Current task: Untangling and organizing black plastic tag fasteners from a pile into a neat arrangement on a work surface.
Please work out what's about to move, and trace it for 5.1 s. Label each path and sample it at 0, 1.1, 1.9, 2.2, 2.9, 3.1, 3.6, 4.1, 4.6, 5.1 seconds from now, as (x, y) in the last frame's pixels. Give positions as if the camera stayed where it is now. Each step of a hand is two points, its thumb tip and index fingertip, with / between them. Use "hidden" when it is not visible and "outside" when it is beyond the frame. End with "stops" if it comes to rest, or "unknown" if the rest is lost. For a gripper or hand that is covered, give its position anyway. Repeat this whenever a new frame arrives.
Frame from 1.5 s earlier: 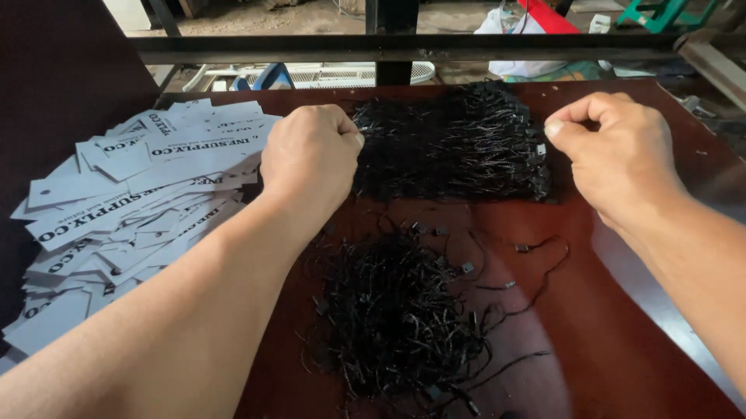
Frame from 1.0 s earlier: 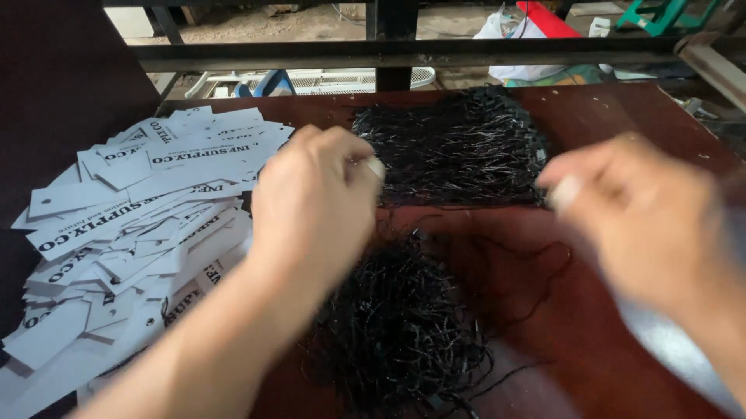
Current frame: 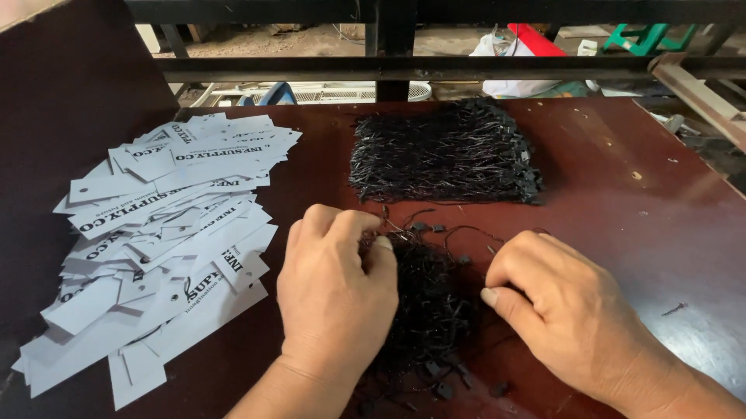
black plastic tag fastener: hidden (447, 260) (479, 255) (473, 252) (484, 246) (478, 242) (484, 224) (518, 207) (545, 231) (529, 170)
left hand: (379, 243)/(377, 231) (400, 252)/(391, 263) (452, 286)/(423, 250) (431, 274)/(409, 262) (429, 271)/(408, 256) (435, 268)/(407, 247) (490, 246)/(479, 252) (440, 251)/(434, 261) (354, 253)/(383, 232) (467, 179)/(467, 213)
right hand: (488, 285)/(502, 296) (463, 260)/(465, 257) (500, 257)/(504, 265) (517, 249)/(514, 254) (530, 233)/(524, 239) (531, 239)/(519, 230) (501, 227)/(494, 209) (641, 137)/(644, 127) (639, 191)/(636, 185) (587, 157)/(595, 139)

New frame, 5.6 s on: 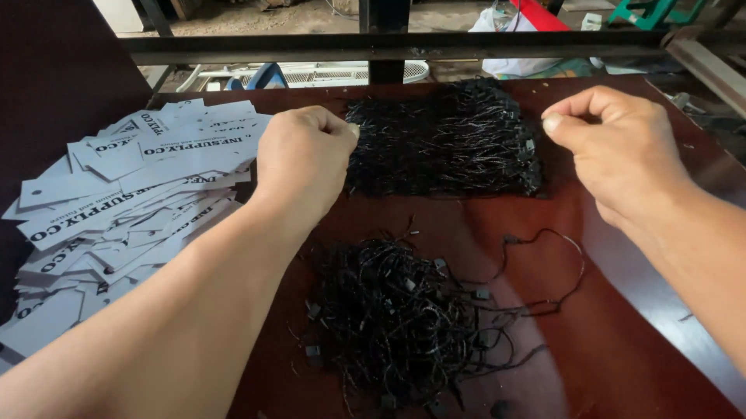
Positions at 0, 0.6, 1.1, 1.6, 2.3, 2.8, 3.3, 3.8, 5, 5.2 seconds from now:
black plastic tag fastener: (577, 247) (577, 247) (525, 254) (479, 260) (506, 270) (530, 204) (554, 179) (455, 200) hidden hidden
left hand: (344, 134)/(345, 153) (346, 142)/(337, 130) (417, 245)/(400, 272) (415, 250)/(393, 281) (423, 256)/(419, 266) (513, 241)/(523, 247) (456, 215)/(458, 221) (352, 203)/(329, 232) (319, 146)/(329, 157) (313, 189)/(317, 188)
right hand: (550, 123)/(550, 122) (555, 130)/(552, 116) (498, 251)/(484, 231) (515, 245)/(524, 258) (564, 249)/(550, 240) (552, 190)/(545, 168) (620, 171)/(619, 149) (556, 195)/(551, 187) (558, 130)/(554, 123) (554, 145)/(545, 136)

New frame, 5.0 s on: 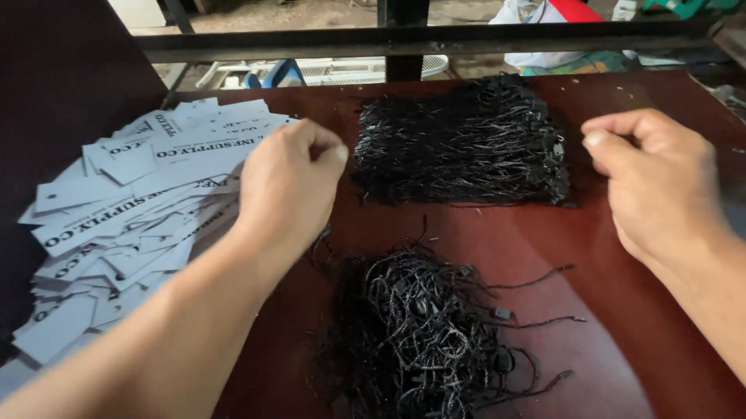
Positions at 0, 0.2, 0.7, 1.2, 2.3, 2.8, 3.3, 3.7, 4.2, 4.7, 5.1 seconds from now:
black plastic tag fastener: hidden hidden hidden hidden hidden hidden hidden hidden (459, 296) (488, 265) (485, 239)
left hand: (331, 152)/(341, 162) (324, 198)/(328, 196) (328, 205)/(328, 210) (326, 206)/(330, 213) (326, 206)/(330, 216) stops
right hand: (593, 135)/(587, 127) (588, 153)/(578, 144) (469, 299)/(450, 273) (479, 291)/(468, 266) (480, 281)/(468, 266) (479, 280)/(471, 265) (479, 278)/(472, 265) (481, 279)/(471, 266) (478, 279)/(488, 287) (519, 237)/(501, 233) (522, 239)/(505, 225)

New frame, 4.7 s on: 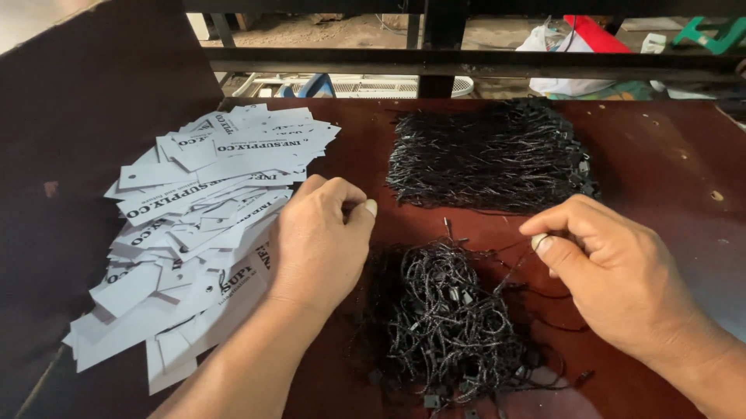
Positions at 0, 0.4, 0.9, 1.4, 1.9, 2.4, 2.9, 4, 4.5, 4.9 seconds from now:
black plastic tag fastener: (513, 268) (511, 244) (519, 256) (515, 247) (516, 249) (511, 248) (569, 223) (528, 191) (500, 141) (499, 146)
left hand: (365, 207)/(368, 216) (365, 207)/(367, 218) (363, 207)/(369, 220) (365, 208)/(369, 218) (366, 207)/(368, 217) (364, 207)/(368, 216) (562, 234)/(558, 190) (437, 194)/(432, 220) (405, 140)/(398, 161) (396, 148)/(398, 164)
right hand: (544, 243)/(527, 239) (547, 246)/(530, 232) (553, 244)/(533, 211) (551, 240)/(541, 230) (553, 249)/(536, 238) (550, 242)/(531, 235) (549, 273)/(548, 255) (633, 175)/(646, 169) (590, 141)/(594, 142) (600, 147)/(595, 142)

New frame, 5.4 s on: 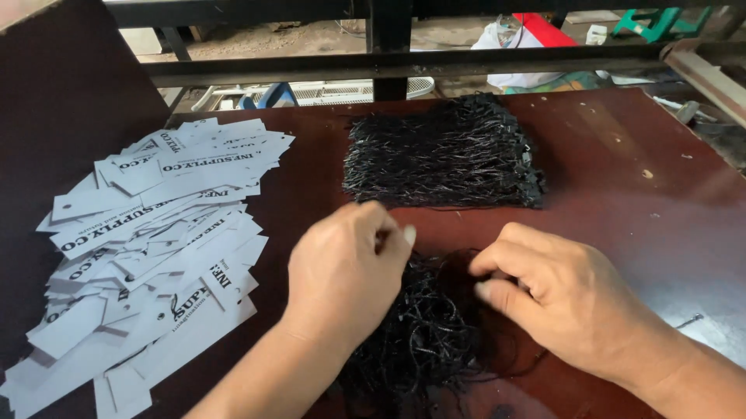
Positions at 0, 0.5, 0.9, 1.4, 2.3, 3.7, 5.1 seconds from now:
black plastic tag fastener: hidden (460, 252) (464, 252) (467, 251) (502, 209) (466, 159) (438, 145)
left hand: (408, 231)/(389, 254) (399, 237)/(385, 261) (399, 239)/(384, 259) (396, 240)/(382, 261) (411, 215)/(412, 246) (396, 166)/(405, 182) (340, 162)/(349, 170)
right hand: (482, 285)/(478, 276) (486, 278)/(483, 278) (489, 275)/(502, 283) (514, 268)/(519, 278) (587, 208)/(580, 200) (541, 147)/(531, 144) (531, 135)/(527, 136)

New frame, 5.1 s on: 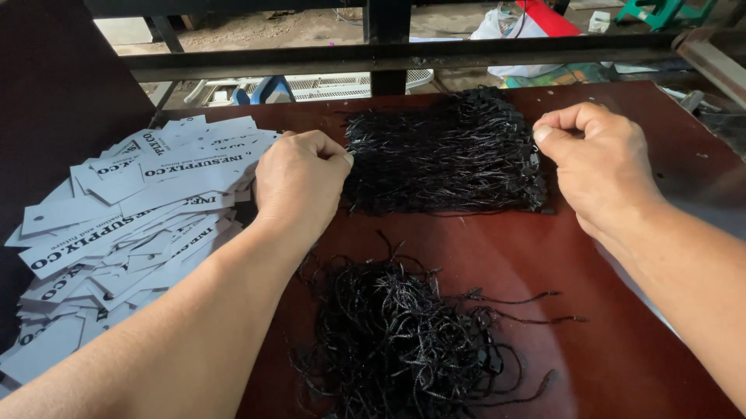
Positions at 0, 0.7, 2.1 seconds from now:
left hand: (337, 163)/(347, 171) (400, 227)/(393, 245) (405, 265)/(395, 285)
right hand: (543, 134)/(538, 135) (492, 298)/(476, 262) (513, 299)/(512, 305)

